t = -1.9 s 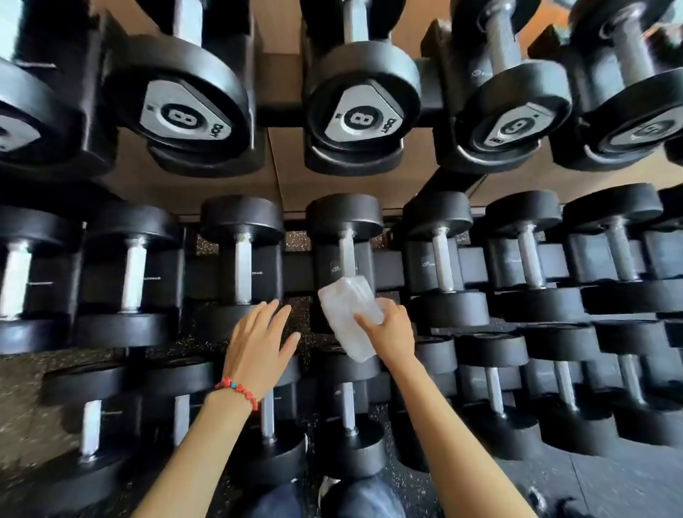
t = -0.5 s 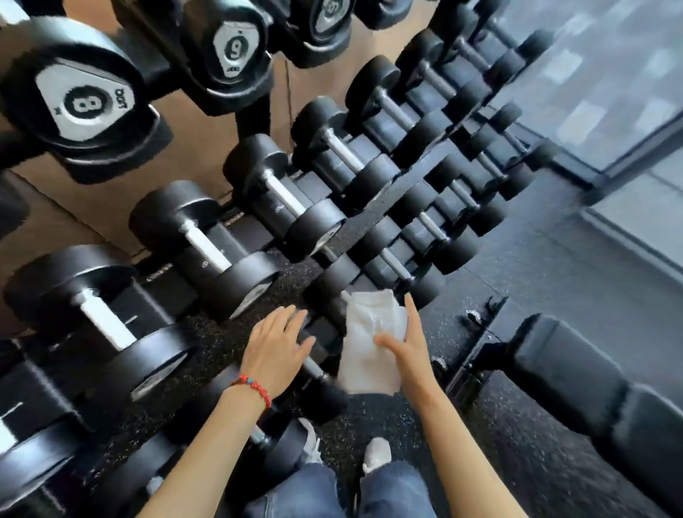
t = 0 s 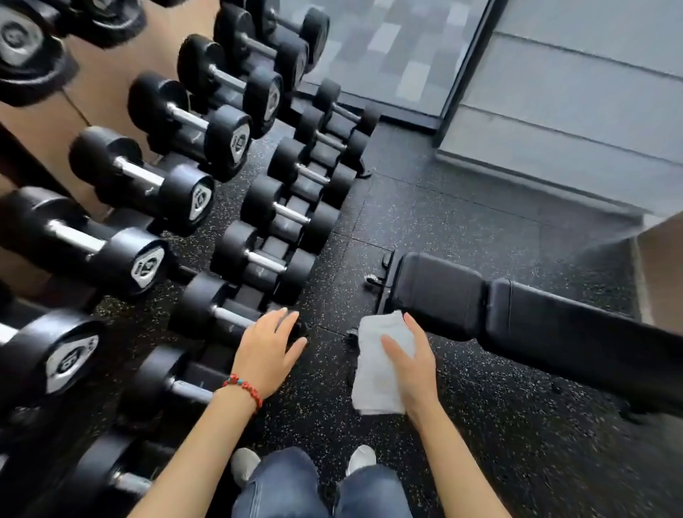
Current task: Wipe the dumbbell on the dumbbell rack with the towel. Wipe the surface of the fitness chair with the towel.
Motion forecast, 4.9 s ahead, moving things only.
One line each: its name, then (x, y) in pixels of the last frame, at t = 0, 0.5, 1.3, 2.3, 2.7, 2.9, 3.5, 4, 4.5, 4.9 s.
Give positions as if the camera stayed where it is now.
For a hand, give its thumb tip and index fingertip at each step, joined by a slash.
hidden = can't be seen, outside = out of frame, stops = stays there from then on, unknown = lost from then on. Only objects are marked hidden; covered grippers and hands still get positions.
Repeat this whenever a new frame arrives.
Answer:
white towel: (380, 363) (468, 349) (471, 262) (426, 274) (411, 276) (412, 281) (406, 281) (401, 294) (428, 275) (448, 268)
left hand: (302, 340)/(289, 328) (406, 315)/(388, 304) (412, 256)/(396, 258) (418, 312)/(402, 305) (418, 314)/(402, 305) (417, 315)/(401, 306) (403, 321)/(389, 313) (399, 313)/(385, 306) (412, 296)/(400, 288) (416, 287)/(409, 275)
right hand: (380, 336)/(401, 310) (476, 328)/(485, 312) (466, 247)/(473, 234) (426, 274)/(421, 262) (408, 274)/(407, 262) (409, 280)/(409, 268) (404, 278)/(403, 265) (401, 294)/(398, 281) (427, 274)/(426, 265) (445, 267)/(449, 261)

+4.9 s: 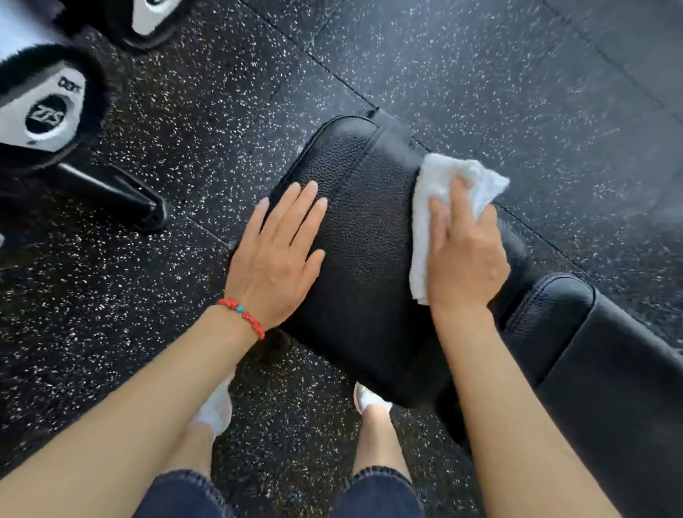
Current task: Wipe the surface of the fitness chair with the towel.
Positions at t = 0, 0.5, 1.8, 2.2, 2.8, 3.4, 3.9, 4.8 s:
white towel: (443, 207) (473, 280) (453, 355) (525, 360) (564, 437) (571, 387) (670, 404) outside
left hand: (317, 240)/(315, 195) (308, 247)/(318, 200) (384, 313)/(396, 267) (438, 329)/(454, 288) (495, 359)/(512, 318) (516, 360)/(530, 320) (551, 367)/(564, 326) (585, 382)/(599, 341)
right hand: (435, 202)/(458, 186) (473, 270)/(494, 264) (453, 348)/(466, 334) (532, 348)/(547, 340) (561, 429)/(585, 418) (580, 376)/(592, 367) (676, 395)/outside outside

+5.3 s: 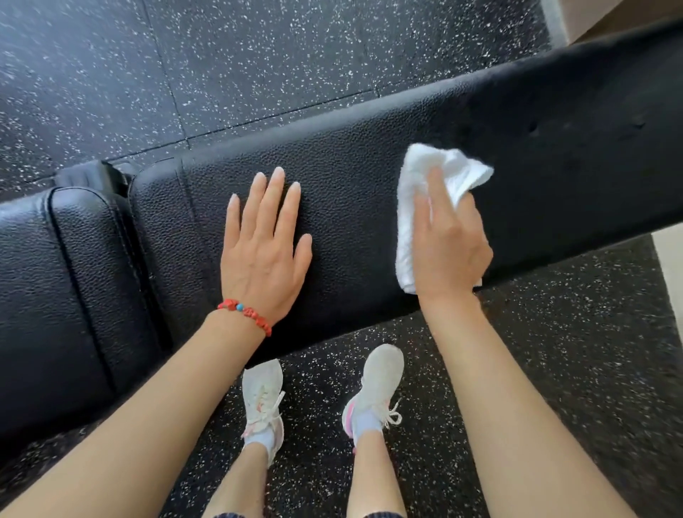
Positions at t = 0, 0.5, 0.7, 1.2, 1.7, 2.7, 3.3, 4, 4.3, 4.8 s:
white towel: (429, 201) (475, 221) (456, 234) (512, 227) (555, 153) (506, 95) (524, 97) (646, 63) (588, 123) (554, 179)
left hand: (300, 228)/(286, 182) (356, 212)/(337, 164) (395, 199)/(378, 154) (393, 200)/(377, 155) (393, 200)/(377, 155) (399, 193)/(380, 149) (429, 172)/(409, 129) (512, 144)/(497, 102) (514, 143)/(498, 102) (506, 164)/(499, 126)
right hand: (423, 191)/(429, 175) (470, 216)/(481, 194) (480, 230)/(475, 213) (522, 212)/(521, 195) (542, 139)/(562, 117) (488, 72)/(510, 59) (509, 87)/(515, 78) (633, 42)/(640, 30) (585, 109)/(585, 99) (550, 166)/(555, 152)

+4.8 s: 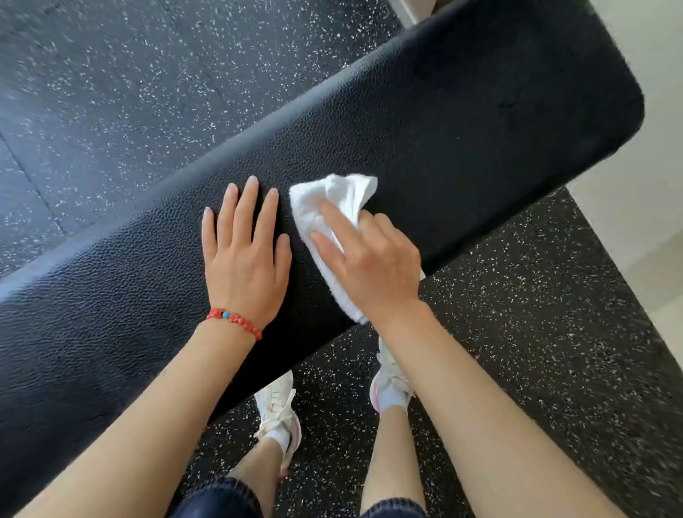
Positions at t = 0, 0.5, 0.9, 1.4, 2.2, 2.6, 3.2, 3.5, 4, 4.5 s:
white towel: (334, 232) (432, 212) (484, 180) (531, 132) (477, 107) (441, 73) outside outside (579, 21) (628, 109)
left hand: (280, 230)/(266, 190) (349, 198)/(344, 152) (378, 184)/(367, 142) (424, 152)/(411, 107) (415, 130)/(400, 88) (401, 104)/(383, 62) (449, 79)/(428, 41) (468, 79)/(451, 38) (470, 77)/(451, 36) (471, 80)/(450, 42)
right hand: (319, 222)/(329, 202) (430, 194)/(438, 186) (482, 168)/(488, 157) (525, 112)/(533, 103) (462, 95)/(466, 85) (430, 58)/(433, 49) outside outside (562, 5)/(577, 2) (624, 89)/(643, 88)

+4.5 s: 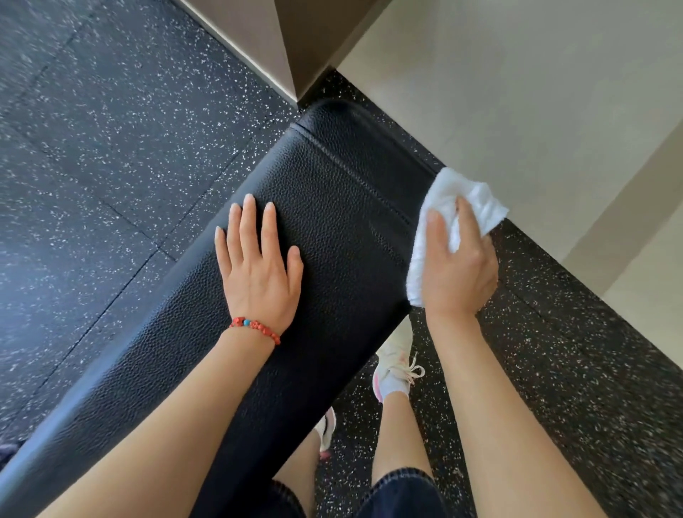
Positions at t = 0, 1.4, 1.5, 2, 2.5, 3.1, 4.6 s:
white towel: (447, 224) outside outside hidden hidden hidden outside
left hand: (290, 243)/(263, 207) outside outside unknown
right hand: (434, 211)/(458, 196) outside outside unknown

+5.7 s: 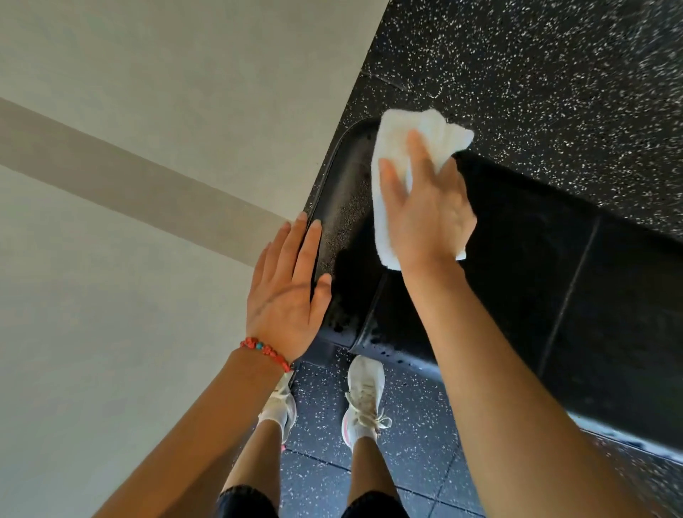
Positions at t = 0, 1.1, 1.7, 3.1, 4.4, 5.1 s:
white towel: (411, 176) (347, 299) (490, 345) (515, 240) (541, 304) (599, 279)
left hand: (322, 268)/(312, 222) (283, 304)/(291, 263) (359, 302)/(365, 257) (385, 254)/(389, 207) (484, 266)/(484, 216) (516, 277)/(517, 228)
right hand: (386, 159)/(412, 141) (331, 282)/(355, 266) (480, 328)/(504, 314) (511, 209)/(534, 196) (532, 283)/(549, 267) (599, 258)/(605, 244)

